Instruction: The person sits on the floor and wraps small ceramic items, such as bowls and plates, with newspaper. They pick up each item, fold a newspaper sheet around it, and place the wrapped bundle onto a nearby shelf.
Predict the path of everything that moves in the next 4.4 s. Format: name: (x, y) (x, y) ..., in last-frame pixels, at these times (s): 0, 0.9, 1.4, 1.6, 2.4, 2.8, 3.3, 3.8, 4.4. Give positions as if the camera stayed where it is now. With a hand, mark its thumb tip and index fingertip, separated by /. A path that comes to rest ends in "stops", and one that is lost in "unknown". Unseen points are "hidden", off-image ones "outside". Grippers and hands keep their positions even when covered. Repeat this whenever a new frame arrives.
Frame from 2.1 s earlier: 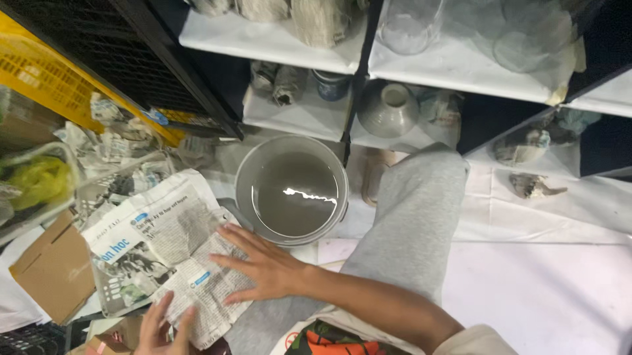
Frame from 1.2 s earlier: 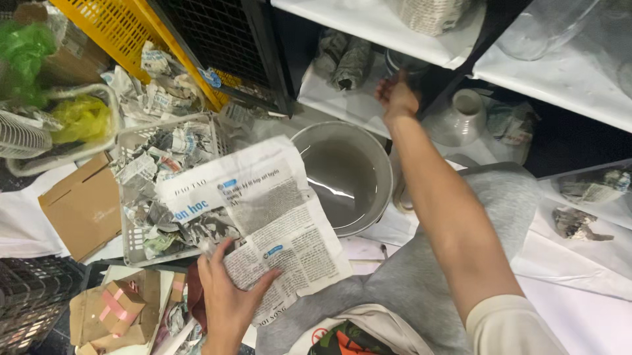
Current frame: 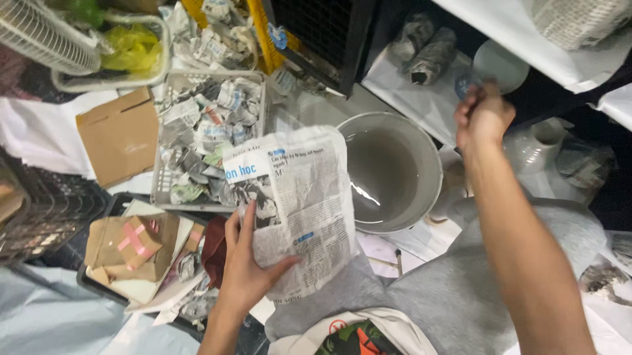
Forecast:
newspaper sheet with blue 'on hoc' headline: (291, 209) (267, 225) (280, 216) (281, 215) (285, 228) (282, 231) (288, 227) (286, 202) (285, 201)
small white ceramic dish: (500, 67) (258, 255) (252, 262) (249, 264) (239, 270) hidden hidden hidden hidden
left hand: (298, 261)/(251, 199) (254, 273)/(204, 224) (267, 244)/(257, 223) (274, 239)/(267, 222) (277, 240)/(259, 243) (257, 250)/(263, 232) (264, 257)/(272, 236) (272, 241)/(272, 234) (274, 235)/(252, 206)
right hand: (490, 80)/(479, 92) (298, 237)/(306, 257) (292, 241)/(302, 260) (300, 235)/(307, 244) (294, 240)/(297, 231) (310, 239)/(298, 230) (326, 250)/(294, 239) (299, 243)/(299, 234) (303, 233)/(302, 221)

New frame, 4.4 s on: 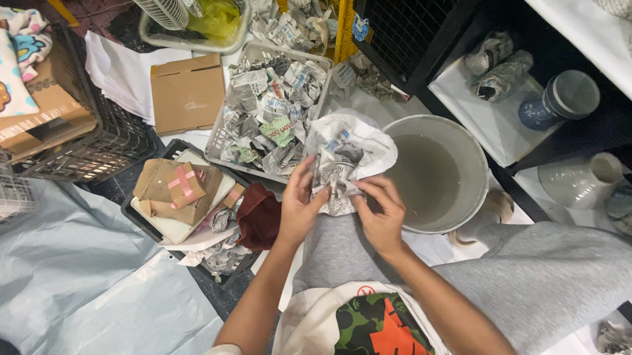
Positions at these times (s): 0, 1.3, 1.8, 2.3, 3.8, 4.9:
newspaper sheet with blue 'on hoc' headline: (348, 163) (342, 190) (342, 188) (341, 190) (443, 210) (514, 111)
left hand: (329, 192)/(316, 161) (330, 189)/(335, 179) (333, 209)/(329, 195) (340, 195)/(328, 164) (412, 179)/(419, 181) (485, 101)/(474, 89)
right hand: (355, 197)/(360, 184) (353, 196)/(344, 187) (347, 206)/(347, 195) (349, 196)/(354, 182) (420, 223)/(433, 208) (513, 132)/(504, 124)

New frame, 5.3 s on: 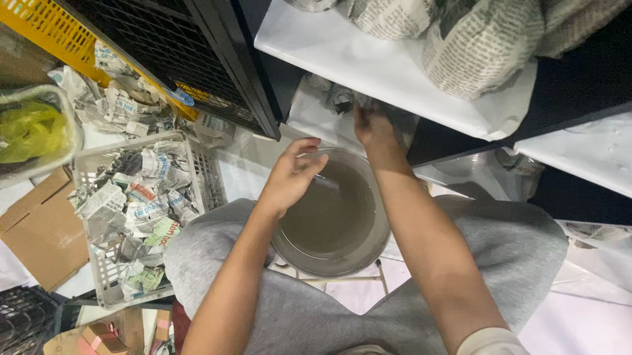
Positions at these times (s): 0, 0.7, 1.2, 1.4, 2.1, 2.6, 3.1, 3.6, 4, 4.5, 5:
crumpled newspaper piece with teal panel: hidden hidden hidden hidden (97, 258) outside outside outside outside (87, 231) (25, 258)
left hand: (324, 159)/(318, 141) (345, 198)/(340, 172) (215, 226)/(208, 212) (159, 224)/(121, 219) (149, 239)/(140, 242) (53, 268)/(69, 254) outside outside/(159, 345) (168, 305)/(166, 289) (188, 210)/(167, 213) (171, 198)/(163, 192)
right hand: (377, 99)/(372, 92) (363, 111)/(357, 121) (252, 196)/(263, 208) (182, 288)/(173, 271) (155, 301)/(148, 286) (152, 300)/(145, 280) (154, 321)/(161, 248) (222, 283)/(221, 267) (135, 317)/(138, 293) (110, 310)/(113, 287) (109, 304)/(110, 290)

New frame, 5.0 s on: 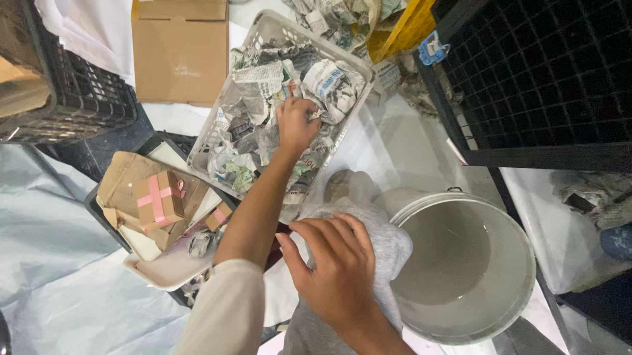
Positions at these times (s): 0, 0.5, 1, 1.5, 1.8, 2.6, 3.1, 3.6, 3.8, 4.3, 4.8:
torn newspaper sheet with blue 'ang tao' headline: (329, 89) (272, 124) (330, 330) (362, 341) (362, 336) outside outside outside outside outside outside
left hand: (313, 121)/(313, 110) (253, 183)/(246, 172) outside outside/(331, 318) (331, 347)/(331, 319) outside/(347, 352) outside outside outside outside outside
right hand: (282, 239)/(294, 228) (302, 276)/(333, 225) outside/(395, 287) (417, 334)/(398, 325) (433, 310)/(399, 317) (455, 317)/(449, 294) (552, 277)/(538, 259) outside outside outside outside

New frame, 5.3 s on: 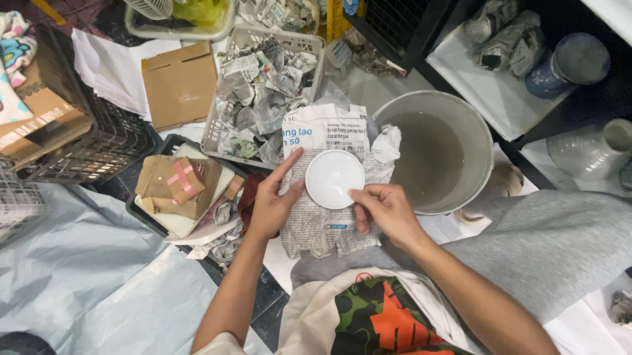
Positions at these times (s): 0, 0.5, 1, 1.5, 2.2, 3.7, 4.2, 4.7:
torn newspaper sheet with blue 'ang tao' headline: (334, 179) (335, 181) (336, 177) (346, 172) (350, 175) (348, 182) (342, 193) (341, 200)
small white ceramic dish: (335, 178) (339, 182) (337, 182) (349, 181) (351, 181) (337, 179) (332, 181) hidden
left hand: (305, 185)/(300, 152) (287, 203)/(292, 174) (316, 188)/(307, 172) (322, 189)/(314, 177) (320, 183)/(310, 166) (322, 186)/(319, 181) (319, 180)/(327, 158) (320, 176)/(333, 173)
right hand: (353, 193)/(356, 211) (358, 194)/(359, 210) (354, 200)/(356, 216) (357, 196)/(359, 214) (357, 197)/(361, 215) (357, 184)/(365, 152) (350, 185)/(346, 164) (357, 181)/(347, 171)

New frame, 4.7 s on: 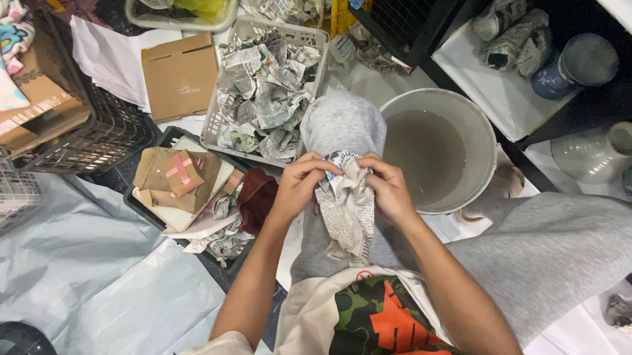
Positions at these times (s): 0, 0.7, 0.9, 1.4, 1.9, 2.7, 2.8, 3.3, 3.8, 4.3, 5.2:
torn newspaper sheet with blue 'ang tao' headline: (346, 197) (343, 195) (344, 195) (345, 194) (344, 182) (348, 178) (349, 179) (360, 184) (397, 169) (425, 147) (489, 101)
left hand: (325, 172)/(339, 169) (347, 180)/(337, 173) (338, 184)/(352, 175) (336, 184)/(350, 179) (337, 190)/(347, 179) (336, 187)/(322, 163) (337, 184)/(320, 158) (364, 183)/(364, 153) (395, 163)/(404, 143) (414, 125)/(425, 134) (490, 93)/(490, 84)
right hand: (362, 178)/(352, 167) (359, 183)/(357, 169) (372, 187)/(361, 176) (360, 211)/(348, 190) (348, 192)/(351, 180) (361, 181)/(378, 160) (367, 177)/(378, 153) (380, 177)/(378, 158) (387, 201)/(407, 161) (418, 161)/(439, 157) (530, 87)/(505, 91)

